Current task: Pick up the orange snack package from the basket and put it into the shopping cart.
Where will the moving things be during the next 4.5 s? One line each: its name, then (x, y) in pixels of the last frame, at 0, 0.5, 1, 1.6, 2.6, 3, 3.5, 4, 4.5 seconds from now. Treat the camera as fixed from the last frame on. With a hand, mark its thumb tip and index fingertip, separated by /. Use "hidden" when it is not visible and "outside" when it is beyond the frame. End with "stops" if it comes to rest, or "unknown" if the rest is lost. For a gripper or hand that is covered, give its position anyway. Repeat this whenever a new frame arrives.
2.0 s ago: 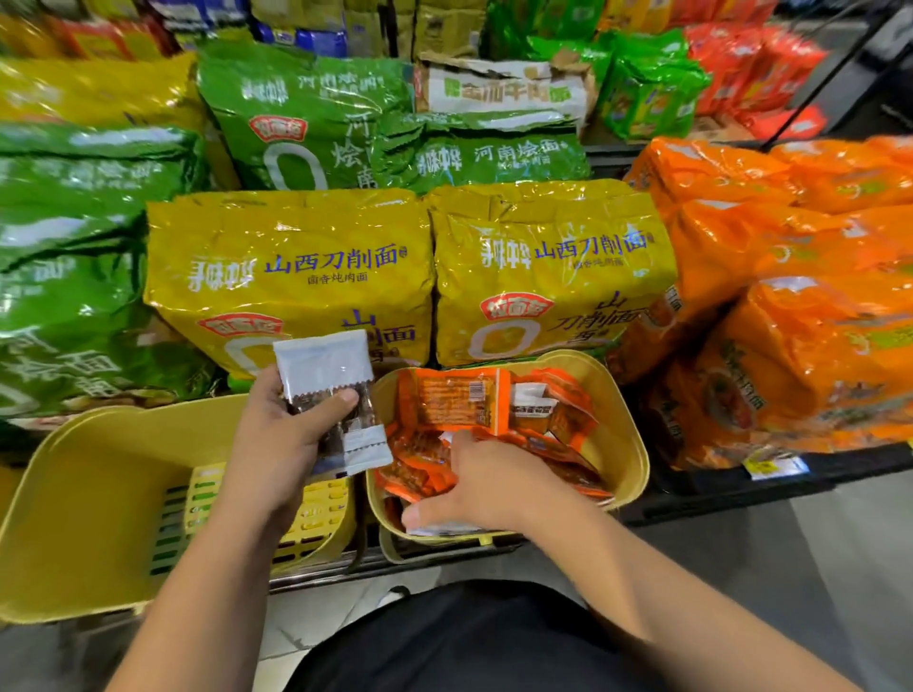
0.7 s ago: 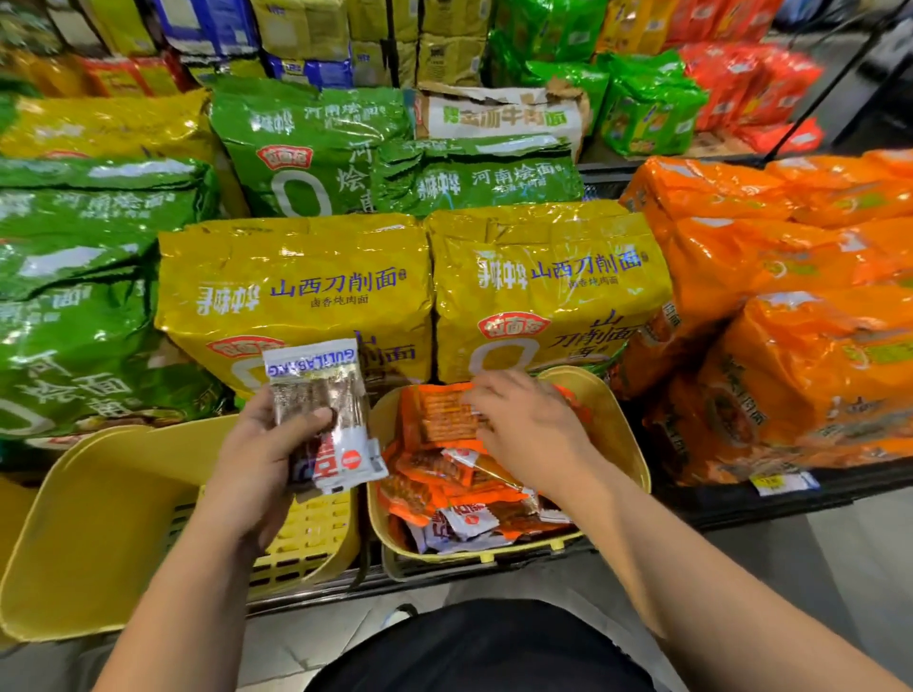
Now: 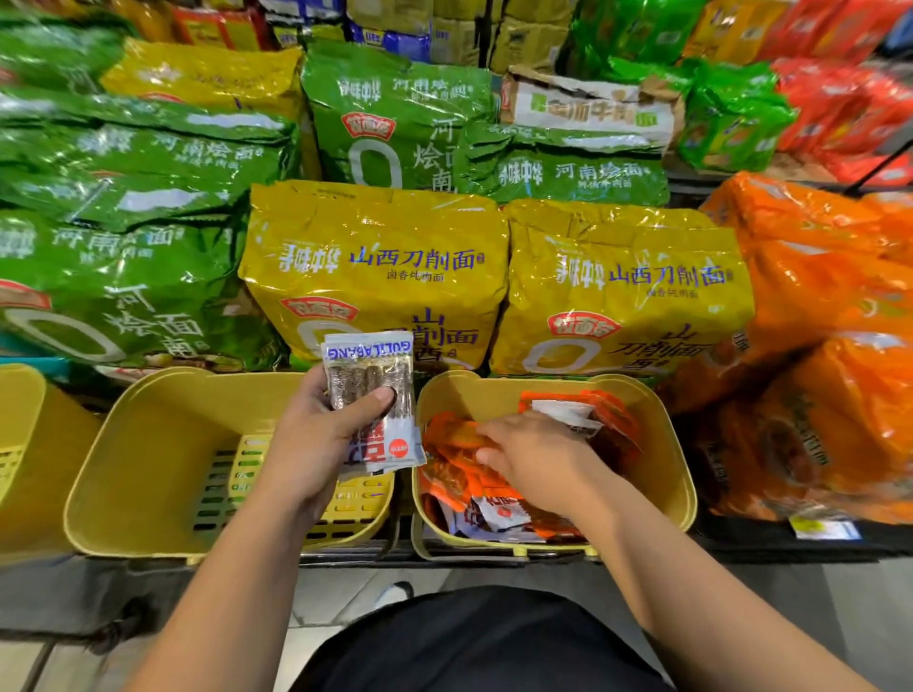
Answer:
white and brown snack packets: (372, 399) (380, 404) (388, 402) (499, 442) outside outside hidden hidden outside
orange snack packets: (462, 441) (465, 437) (488, 414) (556, 428) (382, 575) outside outside outside outside
left hand: (389, 395)/(378, 364) (395, 400)/(385, 365) (404, 398)/(396, 360) (526, 429)/(518, 396) (254, 684)/(236, 650) outside unknown
right hand: (481, 444)/(475, 416) (475, 453)/(474, 415) (507, 413)/(504, 392) (594, 400)/(580, 395) (420, 622)/(412, 518) outside outside outside outside

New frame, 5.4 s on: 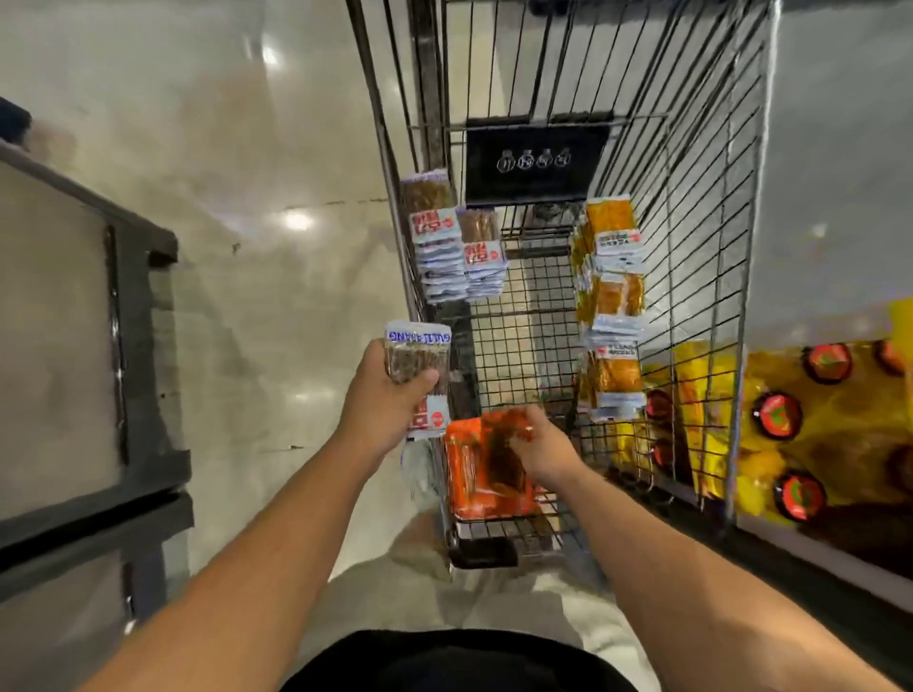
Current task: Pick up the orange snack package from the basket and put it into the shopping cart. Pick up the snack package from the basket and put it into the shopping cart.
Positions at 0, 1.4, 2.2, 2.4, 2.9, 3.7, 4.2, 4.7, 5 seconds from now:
white and brown snack packets: (419, 377) (530, 288) (485, 241) (479, 242) (476, 243) (480, 249) (480, 249) (480, 249) hidden
orange snack packets: (502, 459) (478, 470) (478, 470) (478, 470) (478, 470) (478, 470) (478, 470) hidden hidden
left hand: (433, 368)/(415, 349) (498, 246)/(480, 223) (407, 227)/(394, 219) (410, 229)/(396, 220) (407, 233)/(399, 220) (439, 263)/(402, 236) (594, 507)/(597, 414) outside outside
right hand: (518, 438)/(509, 416) (534, 292)/(526, 285) (487, 235)/(503, 225) (484, 238)/(485, 233) (488, 235)/(489, 235) (554, 361)/(564, 325) (659, 631)/(708, 554) outside outside

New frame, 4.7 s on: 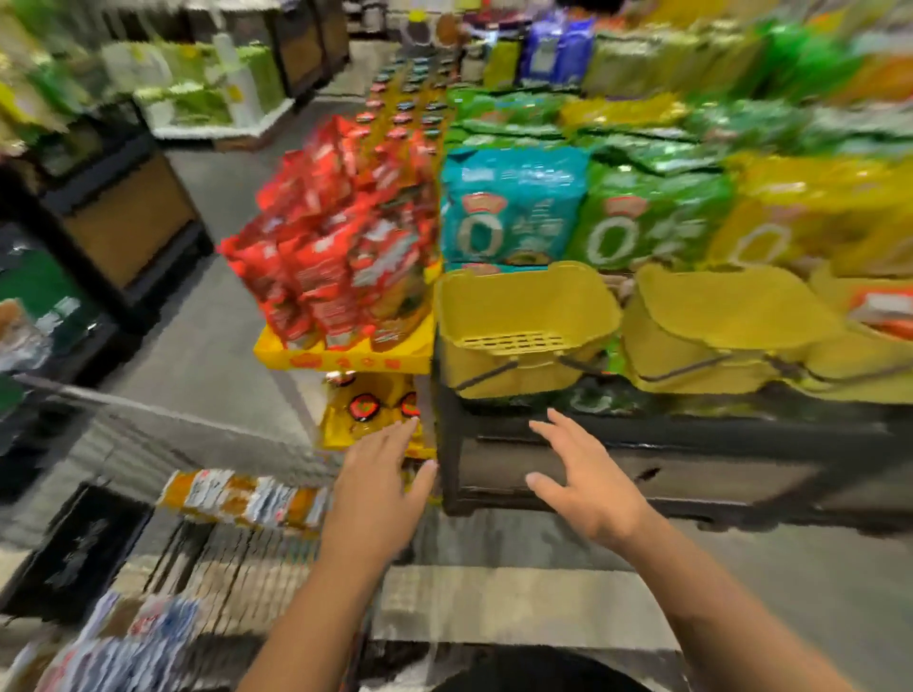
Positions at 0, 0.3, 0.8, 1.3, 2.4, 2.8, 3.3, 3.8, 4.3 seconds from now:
white and yellow snack packets: hidden hidden hidden hidden (853, 324) (886, 304) (880, 263) (863, 271) outside
left hand: (431, 461)/(414, 419) (679, 465)/(650, 412) outside outside (896, 330)/(839, 273) outside/(842, 285) (872, 253)/(878, 244) (870, 277)/(859, 255) outside/(889, 251)
right hand: (528, 470)/(530, 416) (807, 504)/(816, 445) outside outside (869, 336)/(853, 327) (902, 304)/(889, 305) outside outside outside

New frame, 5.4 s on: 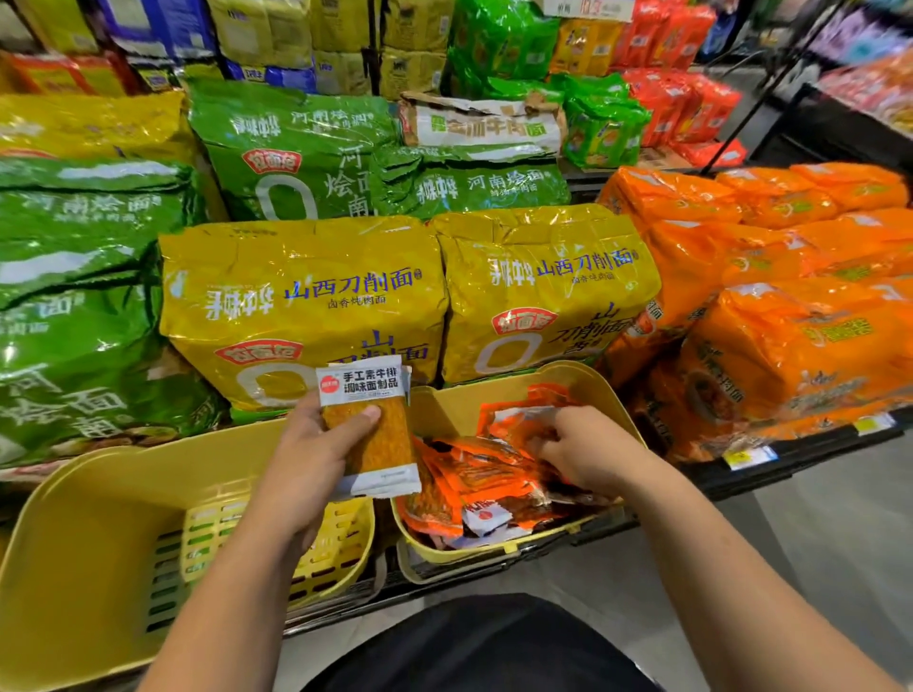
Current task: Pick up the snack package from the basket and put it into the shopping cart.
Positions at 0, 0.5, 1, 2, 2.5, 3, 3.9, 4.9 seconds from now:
white and yellow snack packets: (368, 428) (375, 432) (341, 471) (487, 551) outside outside hidden hidden
orange snack packets: (511, 454) (476, 452) (475, 435) (610, 477) outside outside hidden hidden
left hand: (374, 409)/(372, 383) (383, 415)/(376, 386) (350, 454)/(348, 421) (493, 541)/(464, 498) outside outside unknown
right hand: (530, 443)/(517, 432) (492, 461)/(487, 435) (506, 447)/(501, 422) (609, 472)/(567, 435) outside/(424, 570) outside unknown

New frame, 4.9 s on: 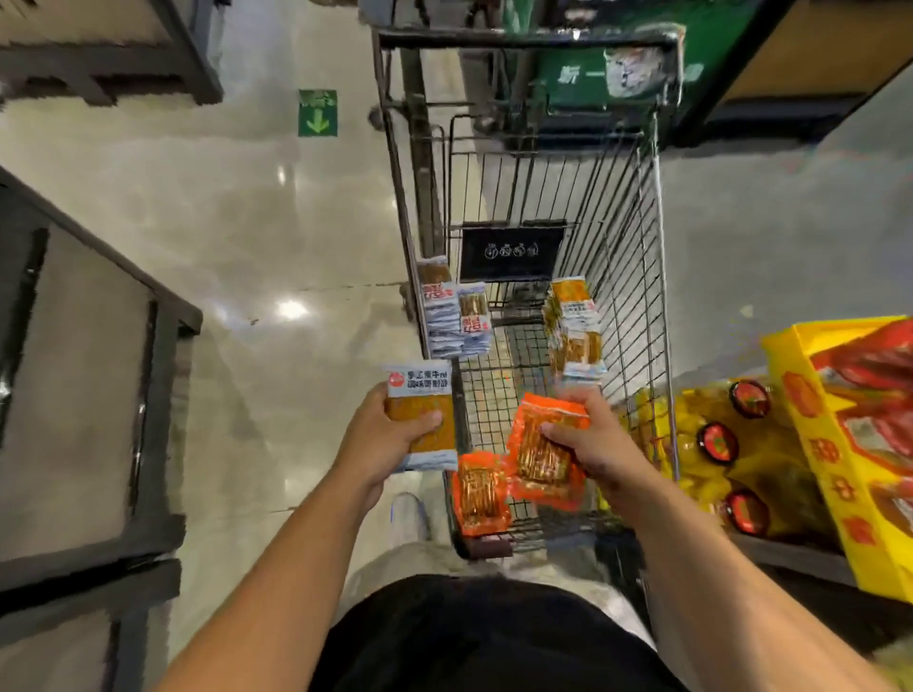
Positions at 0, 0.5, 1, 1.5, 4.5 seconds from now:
white and yellow snack packets: (422, 415) (440, 380) (438, 381) (438, 382) (585, 405)
orange snack packets: (546, 449) (517, 476) (478, 488) (476, 492) (474, 496)
left hand: (441, 416)/(420, 388) (455, 382)/(431, 365) (452, 383)/(430, 364) (453, 381)/(429, 361) (449, 368)/(413, 327)
right hand: (540, 428)/(555, 399) (512, 453)/(522, 425) (478, 467)/(484, 438) (481, 475)/(472, 455) (583, 412)/(575, 431)

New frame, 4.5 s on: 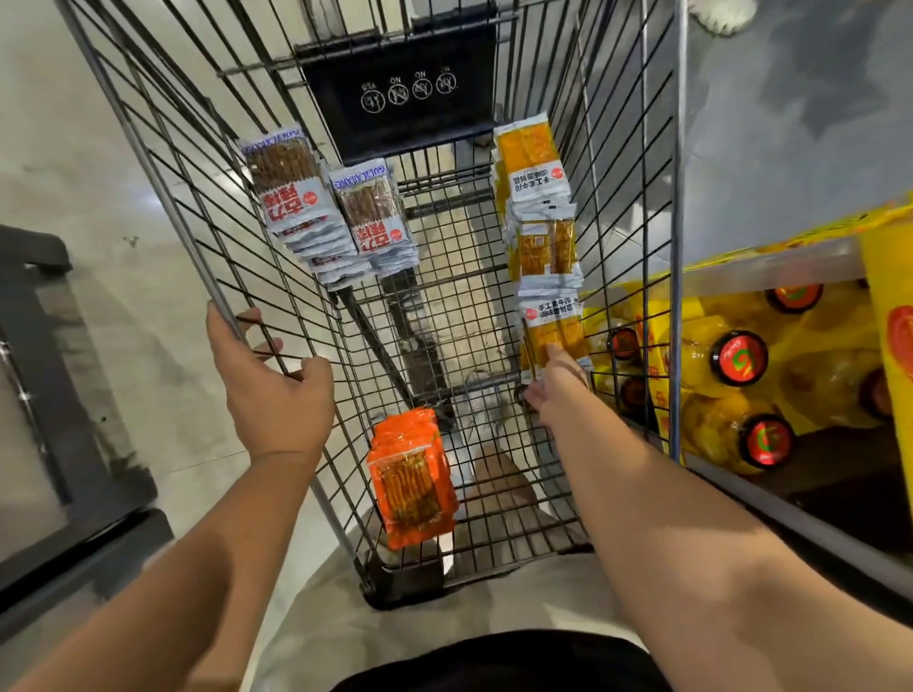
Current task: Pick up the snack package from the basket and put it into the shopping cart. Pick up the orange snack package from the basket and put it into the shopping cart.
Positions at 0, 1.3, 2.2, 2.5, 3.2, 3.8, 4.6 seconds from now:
left hand: (308, 358)/(220, 306) outside unknown
right hand: (549, 346)/(542, 367) outside unknown

